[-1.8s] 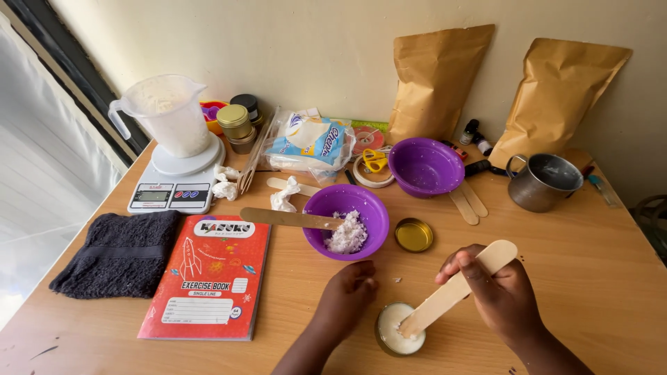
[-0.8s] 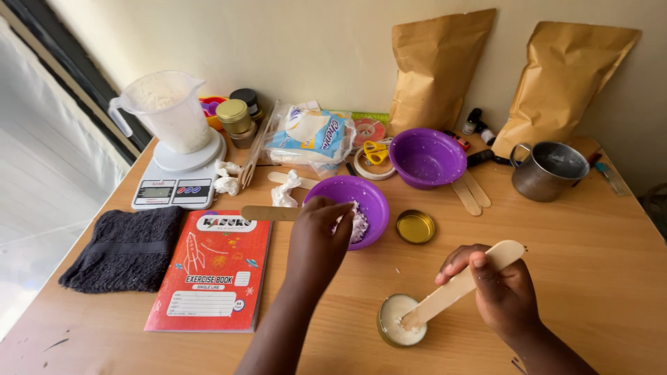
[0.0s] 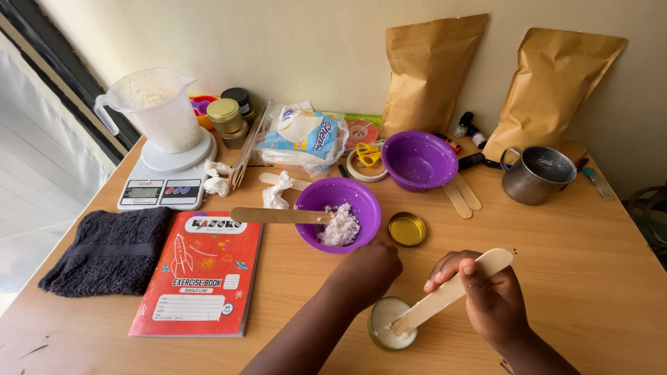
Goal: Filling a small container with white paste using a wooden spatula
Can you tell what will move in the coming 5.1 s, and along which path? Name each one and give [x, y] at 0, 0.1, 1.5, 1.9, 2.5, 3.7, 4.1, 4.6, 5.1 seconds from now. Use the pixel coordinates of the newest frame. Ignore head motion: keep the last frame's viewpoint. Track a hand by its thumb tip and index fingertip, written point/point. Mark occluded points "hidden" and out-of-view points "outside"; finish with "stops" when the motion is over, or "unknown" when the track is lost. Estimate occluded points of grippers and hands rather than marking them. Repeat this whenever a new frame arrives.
light wooden spatula: [451, 292] [453, 293] [451, 293] [450, 296] [449, 293] [426, 252] [427, 246] [430, 244] [442, 247]
small round tin of white paste: [393, 323] [393, 323] [393, 323] [393, 323] [393, 323] [391, 308] [387, 281] [394, 285] [395, 287]
right hand: [467, 262]/[439, 283] [468, 263]/[440, 284] [465, 264]/[438, 286] [460, 269]/[437, 288] [461, 268]/[437, 285] [463, 197]/[431, 209] [480, 203]/[442, 222] [454, 206]/[423, 210] [457, 200]/[455, 237]

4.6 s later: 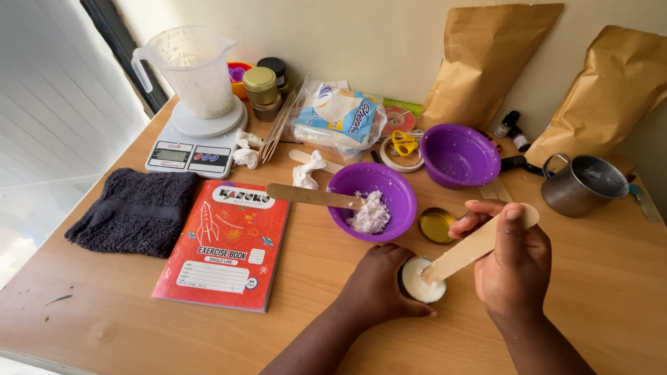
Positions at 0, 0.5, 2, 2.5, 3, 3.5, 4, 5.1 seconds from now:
light wooden spatula: [479, 244] [495, 249] [507, 246] [509, 246] [504, 254] [500, 255] [501, 246] [493, 237]
right hand: [515, 207]/[473, 207] [520, 201]/[510, 240] [541, 191]/[530, 228] [543, 200]/[517, 233] [530, 219]/[502, 248] [527, 227]/[499, 252] [541, 200]/[511, 231] [546, 180]/[515, 208]

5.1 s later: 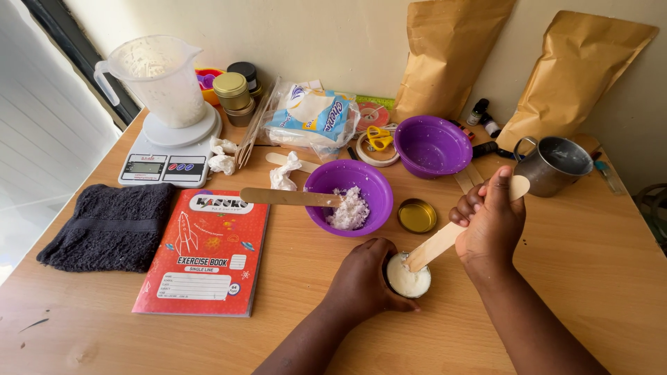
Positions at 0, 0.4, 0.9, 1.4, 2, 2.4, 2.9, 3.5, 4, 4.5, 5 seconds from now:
light wooden spatula: [466, 224] [463, 225] [457, 230] [453, 233] [471, 236] [471, 226] [460, 225] [445, 231] [464, 235] [463, 224] [464, 227]
right hand: [510, 166]/[484, 195] [505, 166]/[483, 195] [496, 171]/[477, 198] [492, 172]/[474, 199] [501, 198]/[478, 227] [515, 177]/[488, 206] [504, 170]/[482, 198] [477, 174]/[467, 198] [473, 201]/[462, 227] [484, 168]/[467, 199] [496, 165]/[480, 193]

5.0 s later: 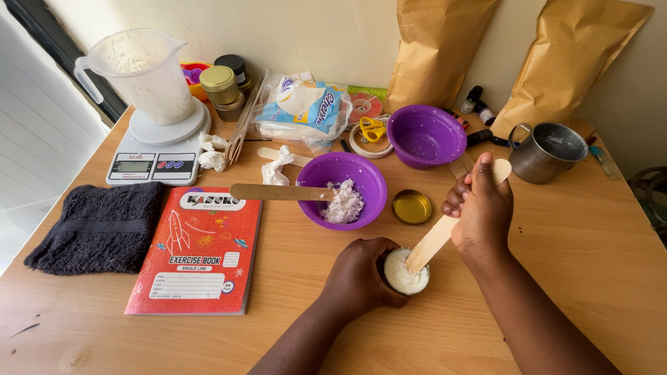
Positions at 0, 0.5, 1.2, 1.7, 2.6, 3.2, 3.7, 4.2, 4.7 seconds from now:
light wooden spatula: [457, 217] [454, 222] [447, 223] [450, 227] [453, 215] [456, 225] [455, 229] [479, 224] [469, 220]
left hand: [403, 303]/[398, 255] [406, 307]/[399, 257] [405, 307]/[399, 253] [405, 305]/[404, 256] [411, 304]/[403, 257] [413, 307]/[403, 256] [419, 300]/[395, 256] [404, 302]/[401, 249] [409, 305]/[401, 255]
right hand: [489, 153]/[473, 182] [486, 160]/[471, 187] [480, 160]/[465, 190] [450, 189]/[444, 218] [470, 151]/[460, 179] [485, 167]/[470, 189] [493, 174]/[475, 196] [524, 179]/[486, 213] [520, 169]/[483, 201]

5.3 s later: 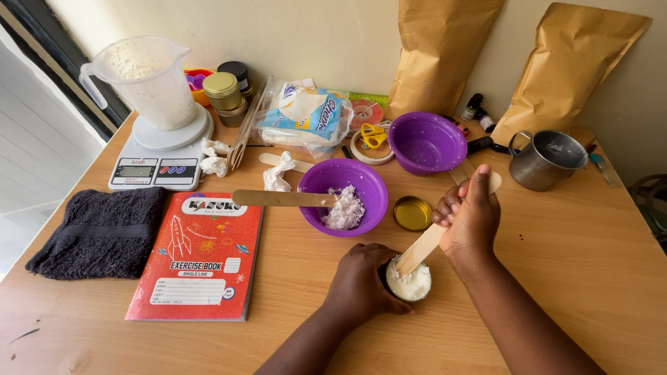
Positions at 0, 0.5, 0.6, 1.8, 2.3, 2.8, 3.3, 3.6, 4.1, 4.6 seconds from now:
light wooden spatula: [448, 224] [452, 226] [461, 224] [454, 217] [448, 224] [460, 223] [467, 239] [470, 231] [463, 222] [444, 225]
left hand: [411, 316]/[403, 262] [409, 317]/[402, 260] [408, 317]/[404, 260] [409, 315]/[404, 262] [410, 317]/[405, 263] [395, 306]/[397, 235] [411, 308]/[395, 260] [406, 311]/[395, 258] [405, 315]/[401, 261] [399, 319]/[408, 268]
right hand: [488, 165]/[463, 194] [493, 166]/[466, 201] [497, 170]/[469, 205] [485, 157]/[465, 189] [481, 162]/[461, 192] [504, 167]/[475, 200] [500, 203]/[469, 234] [513, 189]/[480, 220] [511, 171]/[478, 199] [485, 166]/[460, 196]

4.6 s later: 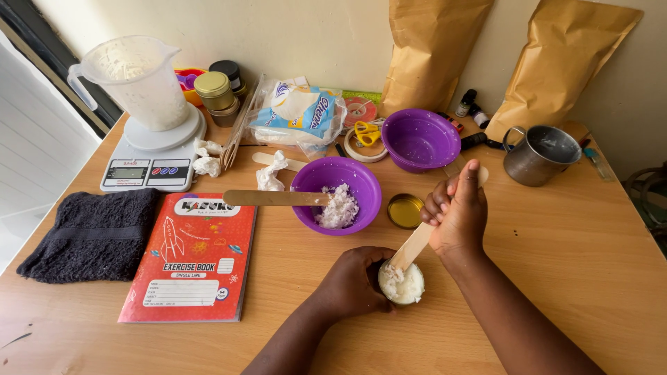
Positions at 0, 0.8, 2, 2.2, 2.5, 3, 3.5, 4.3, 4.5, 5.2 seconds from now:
light wooden spatula: [438, 221] [460, 230] [450, 217] [441, 215] [429, 221] [456, 231] [456, 230] [444, 220] [440, 223] [456, 234]
left hand: [393, 316]/[403, 265] [396, 307]/[393, 259] [392, 312]/[396, 260] [389, 314]/[400, 266] [385, 322]/[398, 285] [404, 327]/[392, 260] [397, 313]/[394, 263] [388, 316]/[401, 265] [386, 315]/[403, 266] [383, 278]/[387, 261]
right hand: [478, 162]/[454, 192] [496, 177]/[467, 212] [489, 168]/[461, 194] [477, 161]/[453, 188] [457, 160]/[440, 191] [477, 186]/[455, 218] [485, 184]/[459, 215] [480, 172]/[454, 201] [471, 182]/[447, 210] [479, 185]/[455, 217]

